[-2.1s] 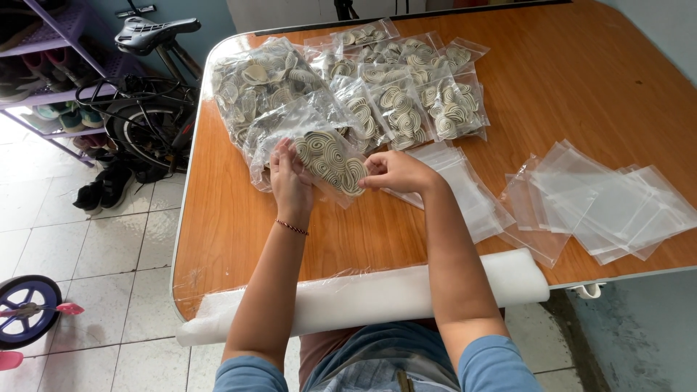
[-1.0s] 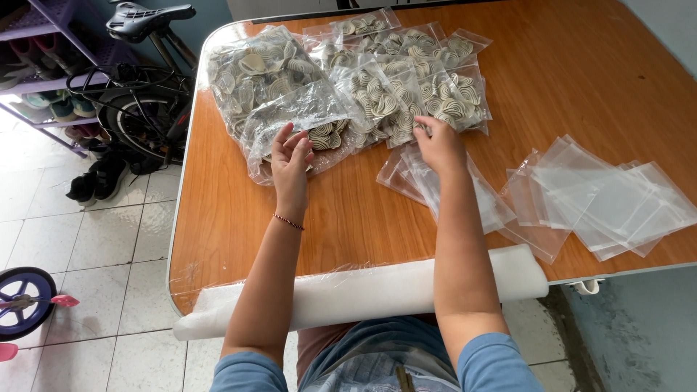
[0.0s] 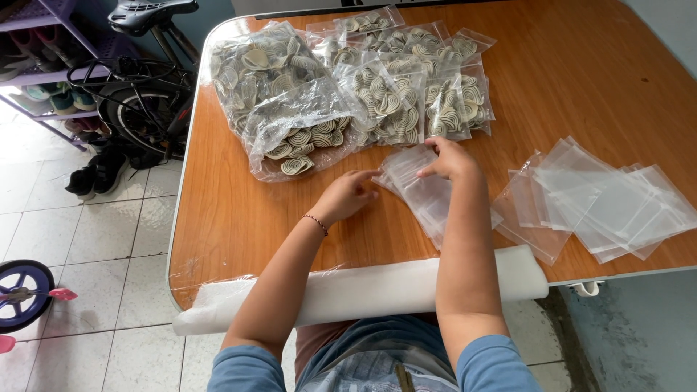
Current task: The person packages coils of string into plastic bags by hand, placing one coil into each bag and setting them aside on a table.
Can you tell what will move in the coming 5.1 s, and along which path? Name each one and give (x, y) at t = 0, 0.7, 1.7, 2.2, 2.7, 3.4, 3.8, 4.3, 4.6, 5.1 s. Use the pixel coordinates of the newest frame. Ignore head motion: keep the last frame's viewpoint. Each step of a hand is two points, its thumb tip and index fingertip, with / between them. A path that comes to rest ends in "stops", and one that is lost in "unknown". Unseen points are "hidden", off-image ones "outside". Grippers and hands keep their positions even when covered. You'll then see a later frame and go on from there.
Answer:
empty clear zip bag: (438, 191) (432, 197) (428, 197) (415, 195) (384, 173) (332, 196) (329, 192) (322, 191) (318, 194) (316, 192)
left hand: (377, 196)/(379, 171) (378, 208)/(377, 205) (392, 210)/(394, 200) (387, 200)/(387, 187) (360, 159)/(367, 150) (333, 171)/(330, 164) (340, 178)/(333, 153) (360, 178)/(344, 138) (356, 158)/(343, 146) (355, 158)/(346, 152)
right hand: (418, 179)/(426, 145) (427, 182)/(431, 165) (424, 176)/(425, 158) (418, 146)/(414, 134) (417, 117)/(423, 105) (366, 175)/(368, 182) (364, 171)/(363, 169) (362, 156)/(360, 170) (362, 163)/(353, 165) (356, 170)/(352, 163)

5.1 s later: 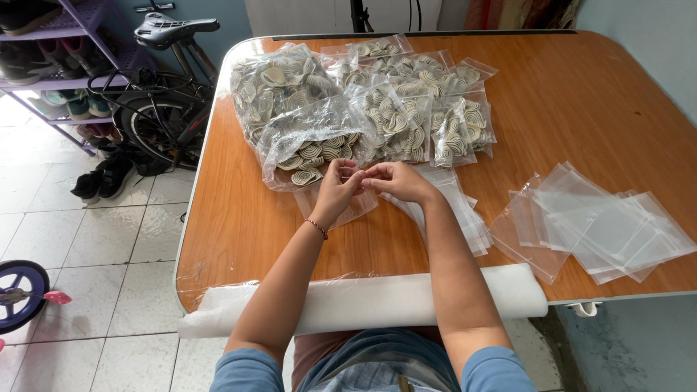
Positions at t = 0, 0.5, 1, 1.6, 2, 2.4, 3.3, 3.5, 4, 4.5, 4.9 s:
empty clear zip bag: (335, 196) (333, 192) (330, 193) (332, 191) (323, 180) (329, 160) (353, 156) (353, 158) (349, 158) (339, 155) (340, 158)
left hand: (363, 172)/(354, 166) (359, 172)/(355, 163) (361, 179)/(361, 169) (365, 177)/(361, 166) (353, 174)/(343, 139) (355, 164)/(355, 167) (370, 174)/(351, 162) (359, 172)/(348, 176) (348, 172)/(341, 180) (351, 170)/(345, 179) (355, 172)/(347, 182)
right hand: (364, 184)/(360, 177) (368, 179)/(361, 175) (364, 180)/(359, 178) (367, 178)/(364, 176) (365, 176)/(364, 170) (375, 154)/(376, 168) (359, 173)/(357, 171) (358, 175)/(357, 178) (355, 173)/(366, 179) (358, 175)/(359, 169) (362, 172)/(361, 173)

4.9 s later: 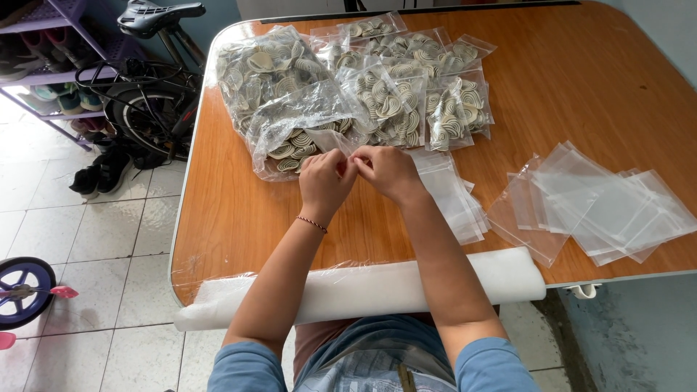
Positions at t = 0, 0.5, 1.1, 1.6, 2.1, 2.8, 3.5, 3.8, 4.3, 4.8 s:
empty clear zip bag: (332, 147) (332, 149) (331, 174) (340, 186) (343, 179) (345, 166) (337, 154) (346, 142) (351, 128) (351, 127)
left hand: (349, 162)/(340, 172) (357, 162)/(349, 163) (330, 147)/(322, 148) (343, 170)/(339, 165) (344, 159)/(342, 157) (340, 156)/(336, 150) (336, 146)/(332, 145) (327, 141)/(317, 127) (307, 136)/(297, 118) (311, 137)/(303, 122)
right hand: (355, 161)/(354, 162) (359, 166)/(348, 155) (359, 175)/(350, 168) (360, 174)/(357, 167) (355, 167)/(353, 160) (354, 158)/(366, 152) (353, 156)/(354, 153) (366, 141)/(371, 139) (391, 122)/(395, 118) (392, 121)/(396, 120)

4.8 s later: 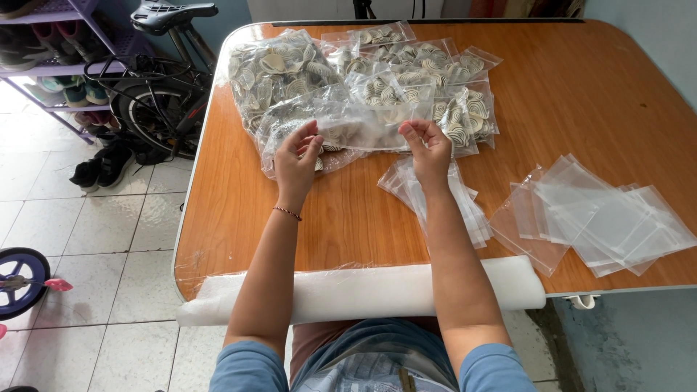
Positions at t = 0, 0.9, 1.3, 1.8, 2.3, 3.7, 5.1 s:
empty clear zip bag: (363, 130) (355, 131) (365, 135) (365, 136) (356, 137) (367, 144) (351, 138)
left hand: (322, 138)/(315, 123) (312, 131)/(309, 125) (321, 139)/(325, 131) (326, 143)/(326, 133) (321, 138)/(321, 127) (331, 151)/(344, 145) (320, 141)/(314, 141)
right hand: (403, 125)/(407, 125) (398, 130)/(401, 135) (412, 127)/(410, 130) (412, 128)/(409, 133) (396, 135)/(398, 142) (403, 131)/(406, 133) (386, 140)/(395, 148)

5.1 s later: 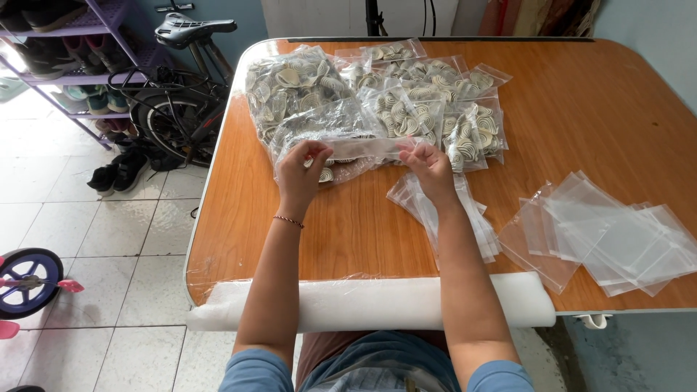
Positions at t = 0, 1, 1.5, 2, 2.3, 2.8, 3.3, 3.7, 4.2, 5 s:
empty clear zip bag: (363, 148) (352, 145) (347, 146) (346, 148) (346, 148) (352, 138) (350, 134) (349, 136) (350, 137) (356, 147)
left hand: (332, 151)/(327, 150) (311, 139)/(311, 136) (307, 139)/(310, 137) (304, 139)/(307, 138) (306, 140)/(309, 140) (305, 148)/(310, 145) (314, 145)/(309, 146) (314, 145)/(306, 144) (313, 145)/(310, 143) (311, 144)/(315, 147)
right hand: (397, 151)/(406, 159) (389, 160)/(389, 156) (387, 159)/(386, 163) (383, 166)/(387, 167) (386, 165)/(390, 168) (405, 151)/(395, 150) (389, 157)/(393, 148) (388, 158)/(392, 152) (392, 156)/(393, 151) (393, 160)/(398, 160)

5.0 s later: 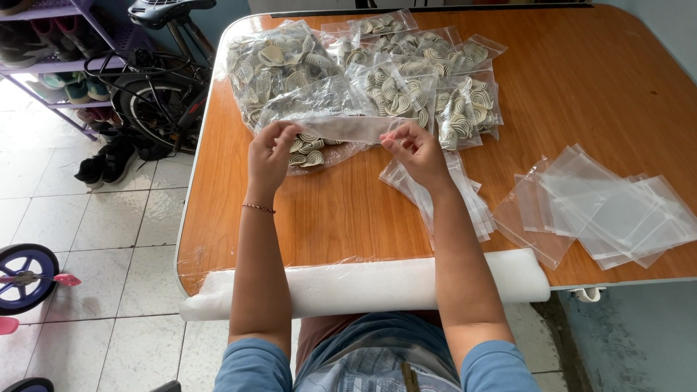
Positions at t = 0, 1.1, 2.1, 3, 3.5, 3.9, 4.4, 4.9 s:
empty clear zip bag: (343, 128) (346, 130) (346, 134) (347, 134) (346, 132) (343, 144) (326, 167) (326, 164)
left hand: (296, 127)/(300, 130) (299, 139)/(306, 133) (311, 132)/(301, 122) (306, 133)/(301, 128) (300, 131)/(296, 126) (329, 138)/(286, 98) (377, 195)/(360, 131) (374, 184)/(360, 134)
right hand: (383, 141)/(388, 141) (392, 133)/(396, 147) (390, 134)/(394, 152) (389, 141)/(375, 133) (387, 142)/(373, 138) (375, 147)/(360, 147) (360, 160)/(355, 171) (360, 160)/(354, 158)

